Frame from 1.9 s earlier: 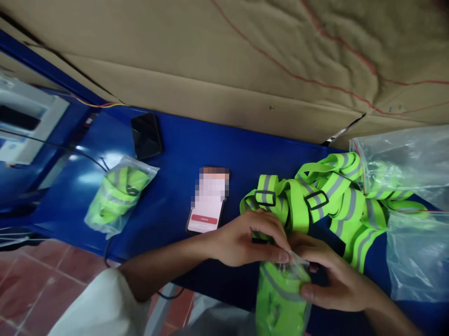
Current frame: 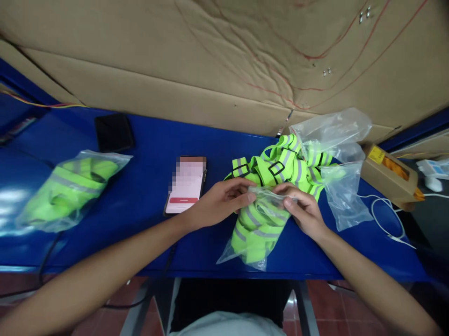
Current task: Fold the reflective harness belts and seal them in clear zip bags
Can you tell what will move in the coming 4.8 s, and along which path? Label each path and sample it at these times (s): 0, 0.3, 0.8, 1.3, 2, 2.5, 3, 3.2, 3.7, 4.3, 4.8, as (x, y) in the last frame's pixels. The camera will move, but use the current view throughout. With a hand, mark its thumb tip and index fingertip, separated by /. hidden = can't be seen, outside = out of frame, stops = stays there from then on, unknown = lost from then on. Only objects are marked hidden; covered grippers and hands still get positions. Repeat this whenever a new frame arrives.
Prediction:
clear zip bag with folded green harness: (257, 227) (254, 229) (252, 236) (246, 256) (242, 249) (240, 252) (240, 252) (239, 252) (239, 247) (240, 240) (243, 249)
left hand: (259, 196)/(259, 192) (257, 192)/(255, 198) (264, 213)/(260, 195) (270, 236)/(273, 220) (261, 207)/(254, 223) (260, 205)/(259, 213) (261, 209)/(258, 217) (261, 212)/(258, 217) (258, 208)/(255, 215) (257, 203)/(254, 207) (260, 208)/(259, 212)
right hand: (284, 200)/(279, 208) (290, 205)/(288, 211) (290, 209)/(283, 202) (270, 215)/(264, 212) (266, 221)/(270, 218) (261, 227)/(266, 221) (260, 224)/(267, 223) (260, 225)/(263, 222) (261, 226)/(266, 225) (266, 217)/(280, 221) (270, 225)/(294, 226)

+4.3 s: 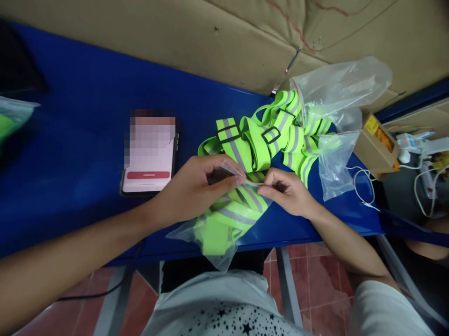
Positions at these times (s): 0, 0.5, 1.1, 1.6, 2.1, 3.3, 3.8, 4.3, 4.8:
clear zip bag with folded green harness: (226, 217) (229, 226) (185, 69) (181, 75) stops
green reflective harness with black buckle: (240, 145) (240, 145) (240, 145) (248, 148) (255, 148) (257, 185) (258, 192) stops
left hand: (247, 178)/(243, 182) (252, 184)/(250, 188) (207, 45)/outside (241, 178)/(257, 126) (251, 174)/(258, 143) (255, 181)/(256, 122) (260, 197)/(263, 166) (255, 193)/(260, 175) (249, 186)/(254, 176)
right hand: (257, 192)/(271, 195) (261, 201)/(287, 200) (281, 168)/(276, 179) (269, 181)/(267, 185) (274, 173)/(270, 178) (289, 156)/(278, 156) (290, 165)/(284, 151) (293, 171)/(288, 152) (283, 177)/(296, 147)

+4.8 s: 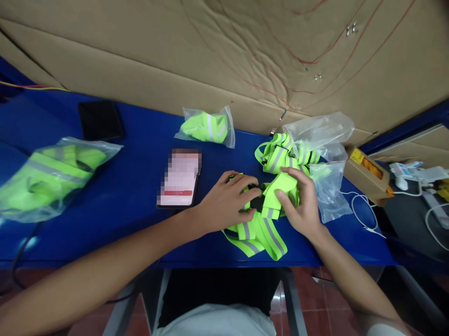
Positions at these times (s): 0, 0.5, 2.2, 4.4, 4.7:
green reflective harness with black buckle: (262, 213) (258, 221) (263, 189) (287, 252) (275, 243)
right hand: (278, 196)/(286, 173) (259, 212)/(264, 189) outside (337, 220)/(332, 226) (283, 199)/(290, 212)

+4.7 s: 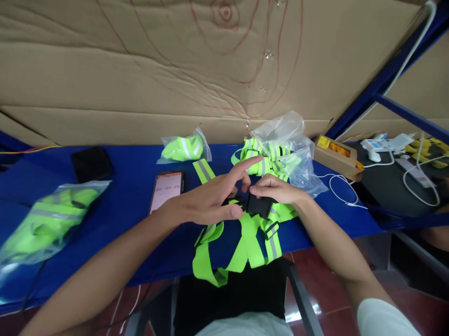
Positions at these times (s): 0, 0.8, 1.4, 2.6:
green reflective harness with black buckle: (242, 229) (232, 224) stops
left hand: (243, 225)/(264, 158) (257, 245)/(271, 174) (259, 245)/(272, 184) (245, 180)/(257, 166)
right hand: (247, 192)/(262, 202) (246, 199)/(255, 210) (246, 207)/(254, 212) (232, 209)/(247, 218)

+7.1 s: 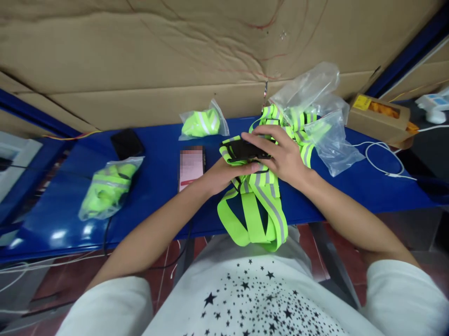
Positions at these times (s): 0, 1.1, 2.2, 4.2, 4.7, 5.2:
green reflective harness with black buckle: (253, 187) (257, 198) (261, 189) (306, 131) (311, 113) (302, 120)
left hand: (262, 167)/(260, 153) (267, 191)/(266, 181) (272, 198)/(276, 192) (224, 209)/(230, 179) (232, 175)/(215, 168) (289, 184)/(289, 76)
right hand: (251, 156)/(239, 137) (245, 175)/(237, 145) unknown

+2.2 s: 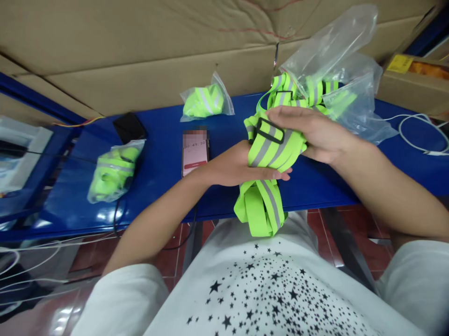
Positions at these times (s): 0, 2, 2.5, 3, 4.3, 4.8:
green reflective harness with black buckle: (270, 168) (335, 83) (337, 69) (340, 42) (235, 192) (241, 188)
left hand: (284, 177)/(288, 171) (228, 188)/(233, 152) (236, 154)/(218, 146) (312, 149)/outside (266, 176)/(270, 175) (262, 187)/(275, 182)

